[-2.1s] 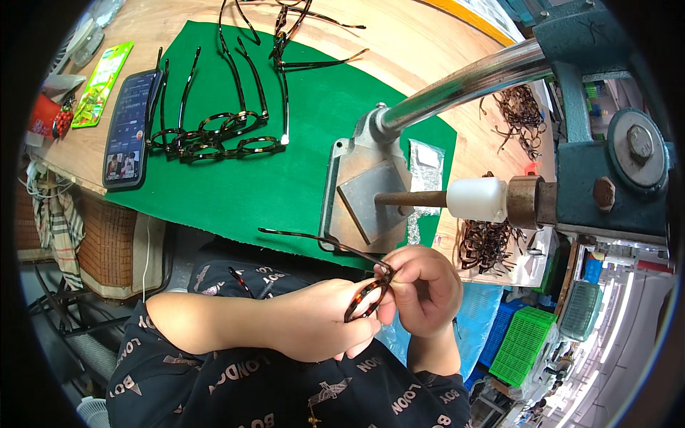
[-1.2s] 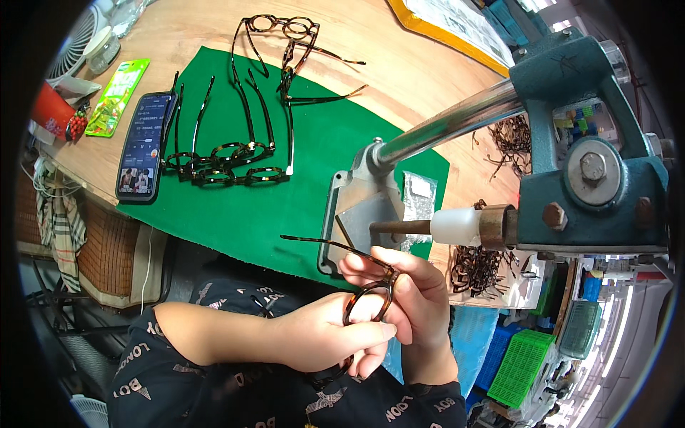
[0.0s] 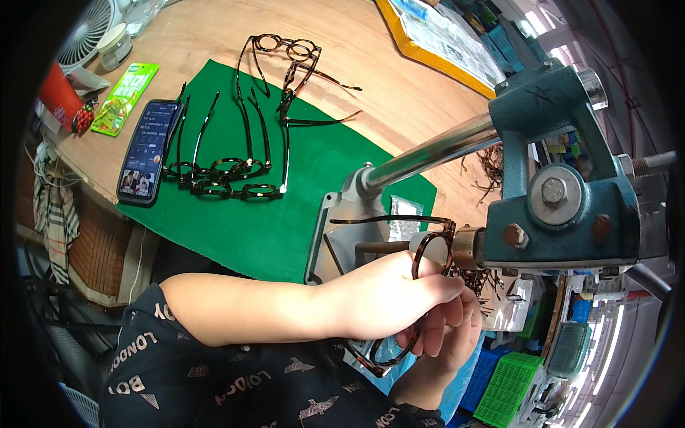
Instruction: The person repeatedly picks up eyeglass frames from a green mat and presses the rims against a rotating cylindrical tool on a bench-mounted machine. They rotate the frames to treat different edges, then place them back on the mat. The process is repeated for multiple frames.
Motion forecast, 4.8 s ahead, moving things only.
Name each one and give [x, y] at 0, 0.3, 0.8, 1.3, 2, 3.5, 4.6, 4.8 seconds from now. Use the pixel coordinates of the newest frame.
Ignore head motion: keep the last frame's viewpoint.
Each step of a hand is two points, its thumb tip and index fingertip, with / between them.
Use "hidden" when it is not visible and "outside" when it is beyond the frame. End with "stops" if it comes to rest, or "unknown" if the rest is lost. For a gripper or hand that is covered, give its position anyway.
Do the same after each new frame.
tortoiseshell eyeglass frame: [426, 291] [437, 290] [449, 298] [431, 275] [303, 255] [256, 179] stops
tortoiseshell eyeglass frame: [288, 92] [288, 92] [288, 92] [288, 92] [288, 92] [289, 81] [351, 8] [375, 19]
left hand: [460, 280]/[452, 326] [474, 274]/[462, 328] [481, 276]/[479, 318] [452, 274]/[437, 312] [325, 251]/[322, 293] [298, 83]/[279, 77] outside/[367, 6] [375, 54]/[375, 39]
right hand: [466, 301]/[447, 289] [481, 308]/[462, 292] unknown

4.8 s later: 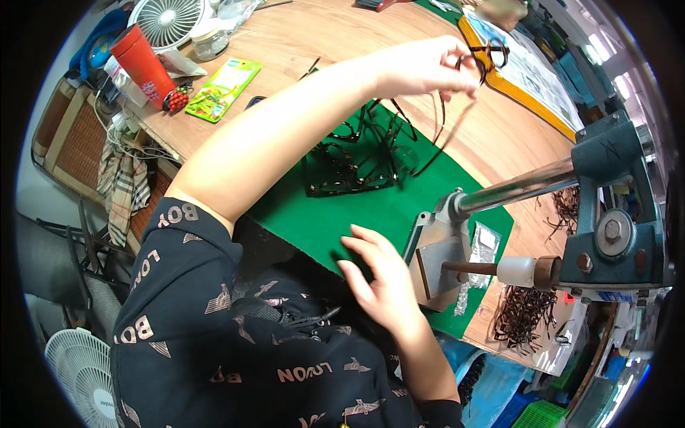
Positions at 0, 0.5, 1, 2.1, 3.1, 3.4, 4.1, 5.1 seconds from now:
tortoiseshell eyeglass frame: [479, 59] [473, 102] [455, 174] [475, 235] [477, 250] [474, 250] [478, 250] [524, 208]
left hand: [479, 91]/[476, 74] [490, 19]/[495, 16] [420, 265]/[422, 150] [442, 323]/[470, 215] [438, 320]/[482, 245] [442, 324]/[477, 246] [447, 327]/[481, 244] [518, 297]/[525, 208]
right hand: [343, 265]/[348, 238] [428, 321]/[431, 311] [450, 320]/[456, 319] [451, 318]/[456, 317] [450, 318]/[460, 314] [455, 317]/[461, 315] [466, 316]/[470, 314] unknown

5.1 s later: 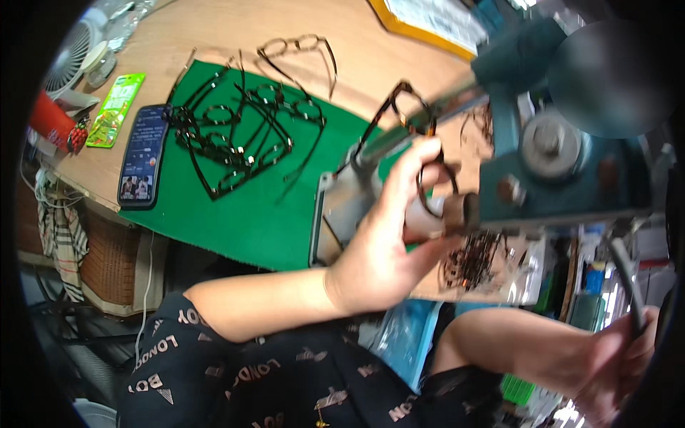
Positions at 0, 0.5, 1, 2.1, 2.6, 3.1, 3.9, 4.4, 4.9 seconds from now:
tortoiseshell eyeglass frame: [430, 144] [380, 211] [314, 341] [331, 340] stops
left hand: [447, 248]/[429, 144] [355, 307]/[356, 189] [349, 356]/[336, 361] [355, 356]/[364, 354] [356, 353]/[368, 348] stops

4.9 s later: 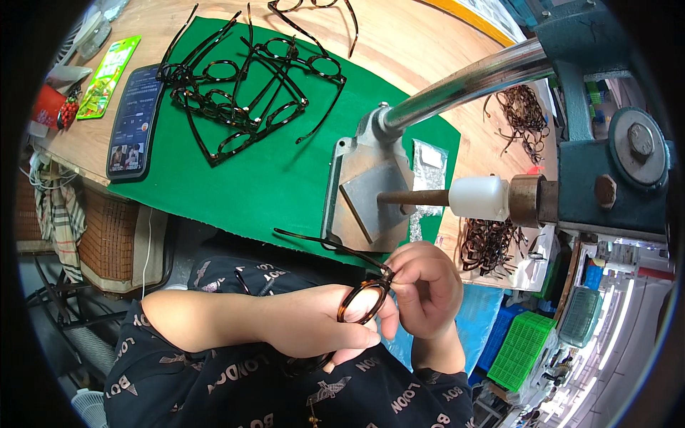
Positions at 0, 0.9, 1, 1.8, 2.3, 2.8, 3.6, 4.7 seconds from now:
tortoiseshell eyeglass frame: [348, 324] [376, 323] [381, 320] [474, 250] [476, 250] [453, 239] [271, 184] hidden
bunch of tortoiseshell eyeglass frames: [213, 100] [213, 100] [213, 100] [213, 100] [213, 100] [213, 100] [213, 100] [245, 101]
left hand: [371, 342]/[386, 338] [421, 328]/[428, 329] [425, 325]/[433, 326] [517, 247]/[498, 289] [530, 247]/[527, 285] [498, 265]/[462, 291] [275, 225]/[228, 208] [230, 154]/[228, 119]
right hand: [390, 277]/[397, 278] [430, 262]/[399, 223] [441, 264]/[408, 219] [521, 288]/[502, 262] unknown

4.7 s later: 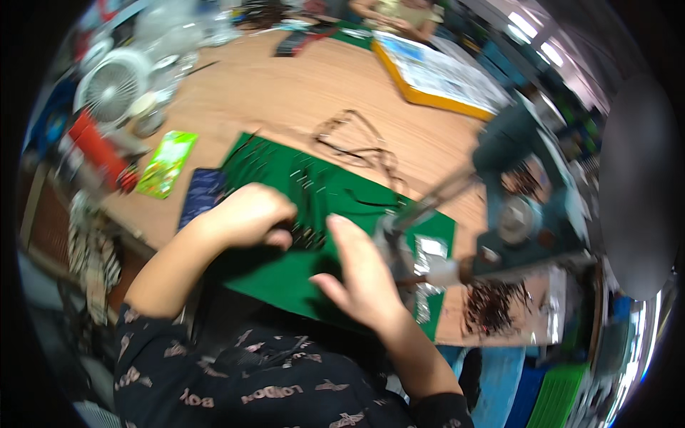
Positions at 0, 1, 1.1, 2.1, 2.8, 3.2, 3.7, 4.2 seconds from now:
tortoiseshell eyeglass frame: [392, 177] [392, 177] [402, 181] [347, 201] [390, 242] [393, 245] [398, 255] [408, 270]
bunch of tortoiseshell eyeglass frames: [291, 214] [496, 299] [496, 299] hidden hidden hidden hidden hidden
left hand: [281, 251]/[279, 226] [359, 196]/[376, 188] [382, 196]/[405, 193] [349, 251]/[325, 173] [380, 316]/[379, 231] [382, 315]/[384, 235] [383, 321]/[396, 254] [392, 331]/[413, 276]
right hand: [318, 274]/[330, 226] [529, 304]/[538, 298] [518, 308]/[528, 299] [422, 329]/[426, 326] [424, 332]/[428, 330] [423, 331]/[427, 327] [421, 329]/[424, 328] [398, 330]/[404, 330]

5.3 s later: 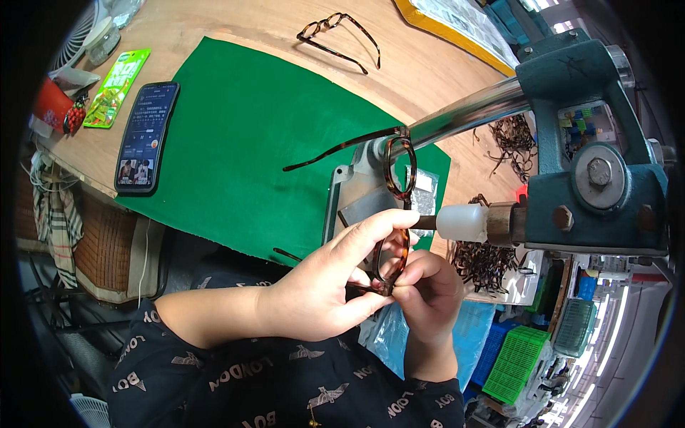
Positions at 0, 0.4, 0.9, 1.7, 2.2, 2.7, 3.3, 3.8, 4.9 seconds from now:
tortoiseshell eyeglass frame: [405, 209] [428, 183] [465, 152] [391, 159] [363, 239] [334, 320] [345, 326] [353, 334] [392, 315]
left hand: [384, 301]/[406, 212] [419, 297]/[435, 186] [469, 260]/[469, 152] [367, 256]/[367, 139] [386, 322]/[397, 269] [380, 333]/[387, 327] [377, 340]/[384, 332] [375, 349]/[382, 347] [434, 321]/[430, 337]
right hand: [391, 289]/[400, 283] [447, 289]/[446, 278] unknown

